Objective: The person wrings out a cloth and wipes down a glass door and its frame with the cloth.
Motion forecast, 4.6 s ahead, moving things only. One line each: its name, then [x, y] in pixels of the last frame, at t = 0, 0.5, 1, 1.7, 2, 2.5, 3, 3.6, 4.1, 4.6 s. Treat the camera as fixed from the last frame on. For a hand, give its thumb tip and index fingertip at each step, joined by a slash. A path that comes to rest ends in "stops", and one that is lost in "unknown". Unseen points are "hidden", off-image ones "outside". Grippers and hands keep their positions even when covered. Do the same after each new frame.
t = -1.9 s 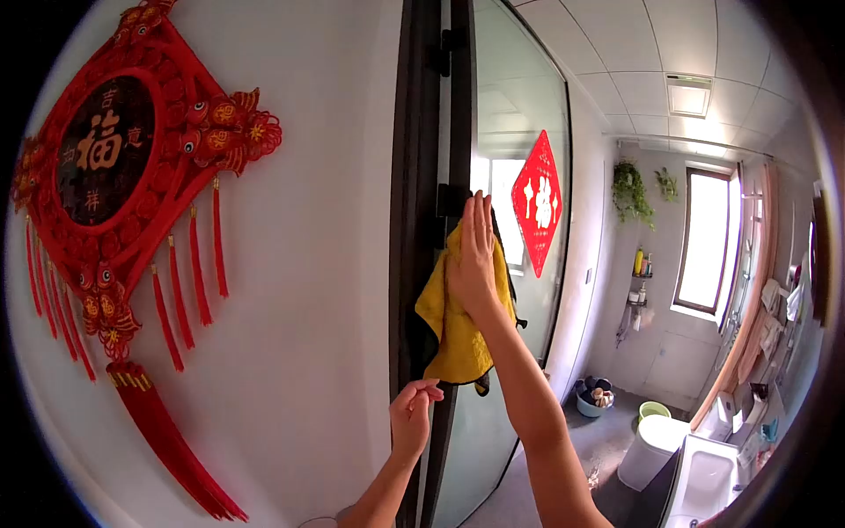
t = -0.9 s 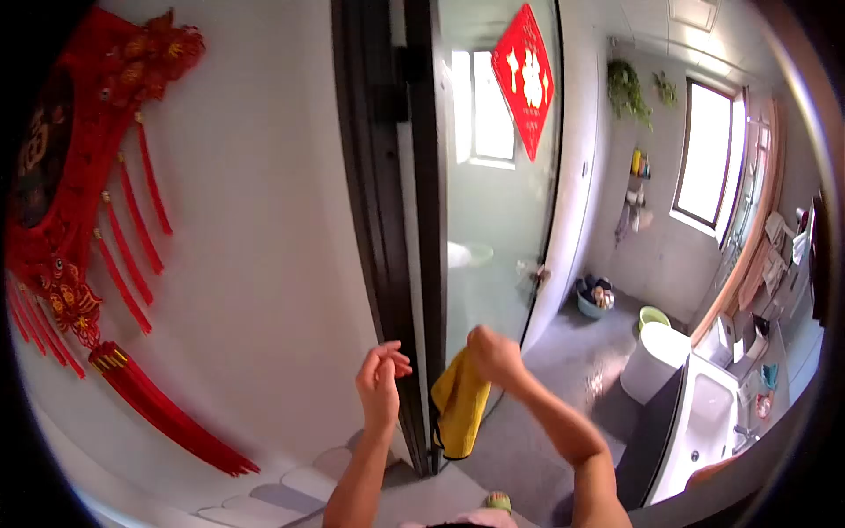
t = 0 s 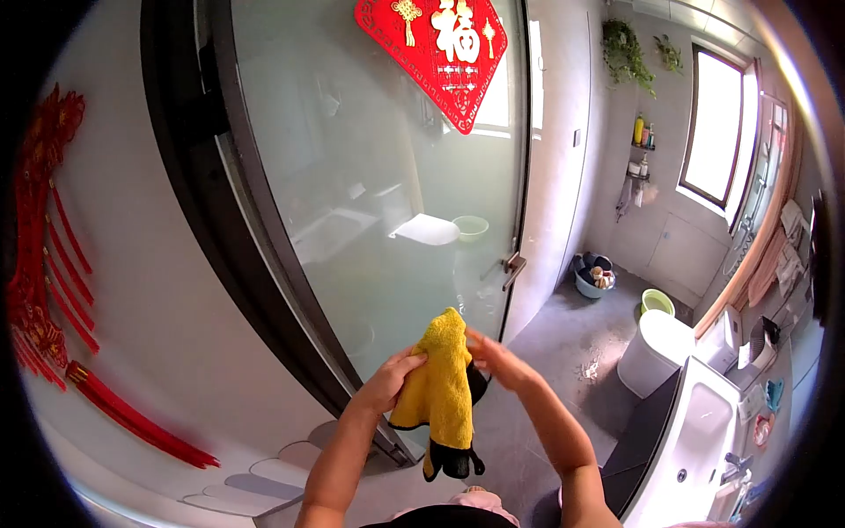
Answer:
yellow cloth with black trim: [444, 389] [465, 373] [422, 371] [331, 142] [326, 102] [382, 98] [501, 178] [464, 211] [505, 225] [348, 229]
left hand: [425, 355]/[442, 346] [414, 355]/[420, 349] [424, 356]/[415, 334] [327, 340]/[311, 311] [371, 305]/[361, 272] [408, 282]/[400, 254] [425, 298]/[430, 278] [445, 301]/[443, 281] [339, 376]/[306, 360] [341, 387]/[330, 356]
right hand: [475, 339]/[461, 331] [475, 345]/[468, 346] [426, 384]/[444, 318] [308, 156]/[278, 98] [296, 99]/[293, 29] [344, 112]/[340, 40] [493, 171]/[500, 141] [447, 231]/[452, 195] [512, 200]/[527, 182] [341, 257]/[327, 211]

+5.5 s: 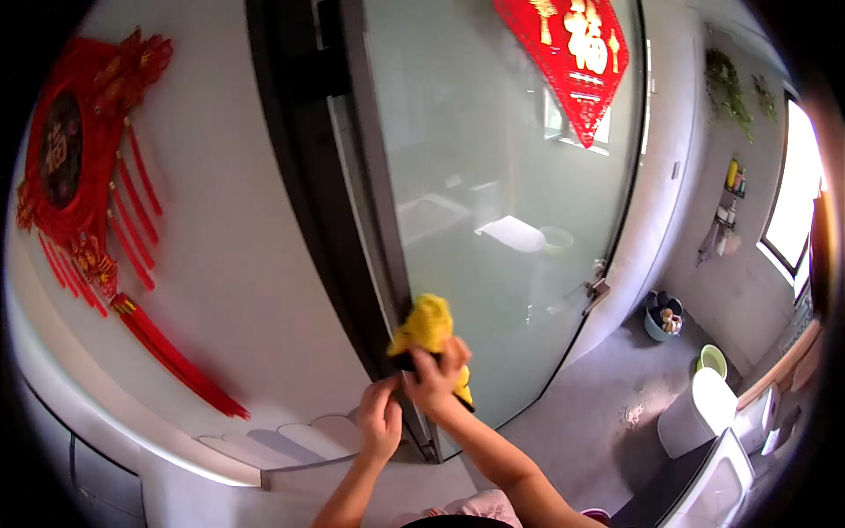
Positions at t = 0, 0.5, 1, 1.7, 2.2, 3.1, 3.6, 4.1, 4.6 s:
yellow cloth with black trim: [429, 343] [580, 278] [550, 299] [589, 299] [583, 333] [463, 346] [455, 401] [467, 351] [450, 367]
left hand: [392, 399]/[396, 381] [485, 366]/[496, 348] [560, 333]/[565, 310] [574, 332]/[579, 316] [566, 342]/[567, 323] [424, 409]/[421, 400] [407, 430]/[402, 419] [420, 430]/[414, 419] [404, 432]/[397, 422]
right hand: [407, 366]/[410, 347] [579, 273]/[593, 249] [543, 305]/[541, 297] [599, 278]/[612, 273] [584, 310]/[588, 297] [458, 362]/[459, 356] [441, 420]/[426, 426] [486, 353]/[469, 358] [449, 373]/[433, 372]

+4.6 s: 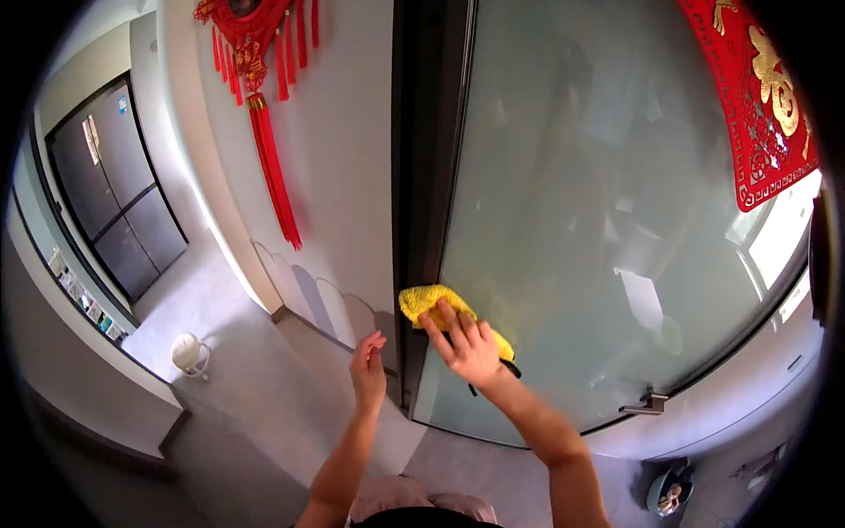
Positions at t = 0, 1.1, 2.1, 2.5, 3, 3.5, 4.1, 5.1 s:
yellow cloth with black trim: [449, 323] [429, 401] [609, 418] [615, 444] [614, 423] [604, 417] [616, 426] [607, 437]
left hand: [374, 347]/[377, 335] [414, 403]/[413, 381] [560, 426]/[573, 421] [561, 420]/[574, 414] stops
right hand: [444, 330]/[428, 312] [436, 396]/[426, 391] [617, 413]/[630, 411] [619, 439]/[631, 445] [617, 419]/[623, 418] [605, 416]/[610, 414] [625, 422]/[644, 426] [624, 428]/[640, 429]

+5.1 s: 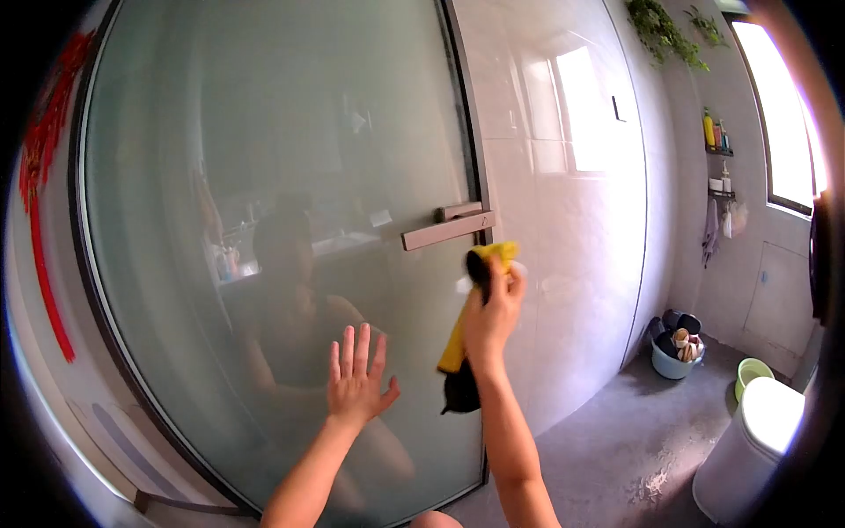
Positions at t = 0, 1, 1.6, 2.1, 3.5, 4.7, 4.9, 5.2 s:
yellow cloth with black trim: [473, 323] [381, 331] [426, 314] [153, 330] [256, 417] [472, 357] [477, 413] [475, 405]
left hand: [391, 378]/[381, 337] [390, 380]/[377, 344] [332, 412]/[327, 384] [174, 451]/[164, 436] [201, 475]/[184, 460] [387, 449]/[380, 420] [390, 447]/[381, 418] [383, 453]/[378, 424]
right hand: [478, 289]/[495, 257] [384, 342]/[363, 315] [426, 298]/[429, 261] [149, 337]/[114, 311] [264, 415]/[247, 403] [481, 348]/[499, 318] [483, 407]/[501, 385] [476, 400]/[490, 374]

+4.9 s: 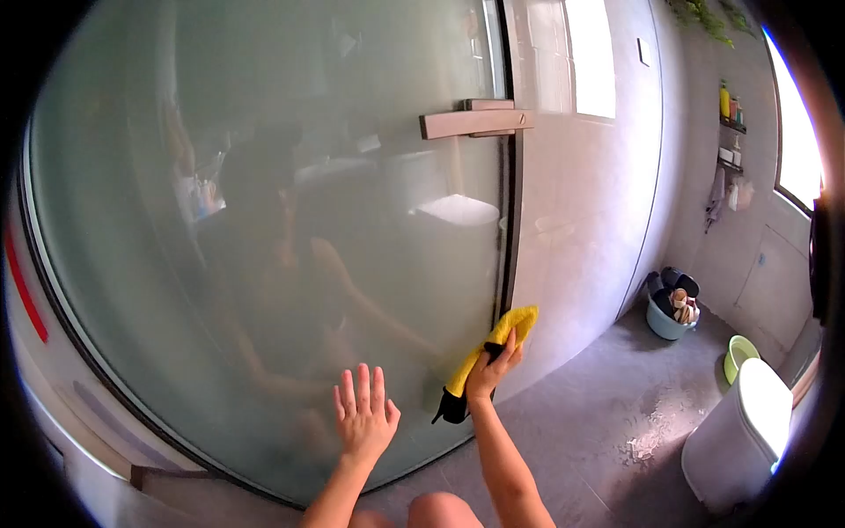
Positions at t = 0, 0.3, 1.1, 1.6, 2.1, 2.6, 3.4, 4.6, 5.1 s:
yellow cloth with black trim: [486, 360] [486, 351] [368, 391] [190, 439] [202, 455] [280, 490] [204, 420] [364, 480] [391, 389]
left hand: [387, 402]/[378, 369] [380, 411]/[374, 377] [220, 480]/[203, 475] [219, 494]/[228, 476] [211, 505]/[225, 489] [210, 510]/[221, 496] [233, 493]/[242, 485] [294, 494]/[274, 485] [324, 484]/[315, 475]
right hand: [491, 352]/[514, 328] [487, 345]/[506, 314] [376, 386]/[361, 364] [191, 451]/[171, 445] [207, 462]/[189, 457] [273, 502]/[262, 500] [213, 414]/[182, 409] [366, 492]/[349, 488] [381, 407]/[383, 404]

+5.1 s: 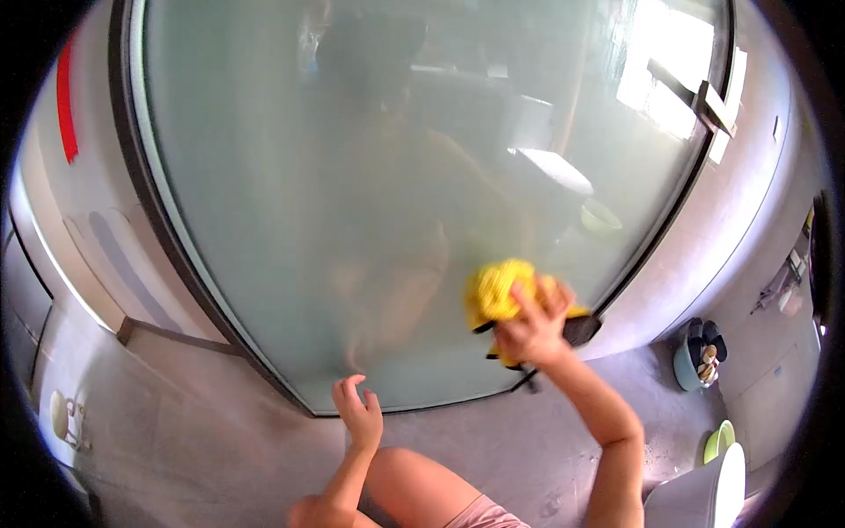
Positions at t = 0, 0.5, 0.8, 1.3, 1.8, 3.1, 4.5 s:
yellow cloth with black trim: [518, 306] [455, 389] [596, 284] [509, 381] [339, 368] [320, 398] [539, 395]
left hand: [368, 393]/[363, 380] [369, 390]/[365, 380] [370, 390]/[368, 381] [367, 396]/[370, 385] [255, 390]/[271, 383] [281, 410]/[277, 386] [402, 425]/[392, 402]
right hand: [496, 323]/[504, 319] [466, 399]/[448, 394] [595, 293]/[595, 286] [509, 395]/[494, 391] [335, 390]/[318, 376] [320, 415]/[305, 406] [523, 405]/[521, 398]

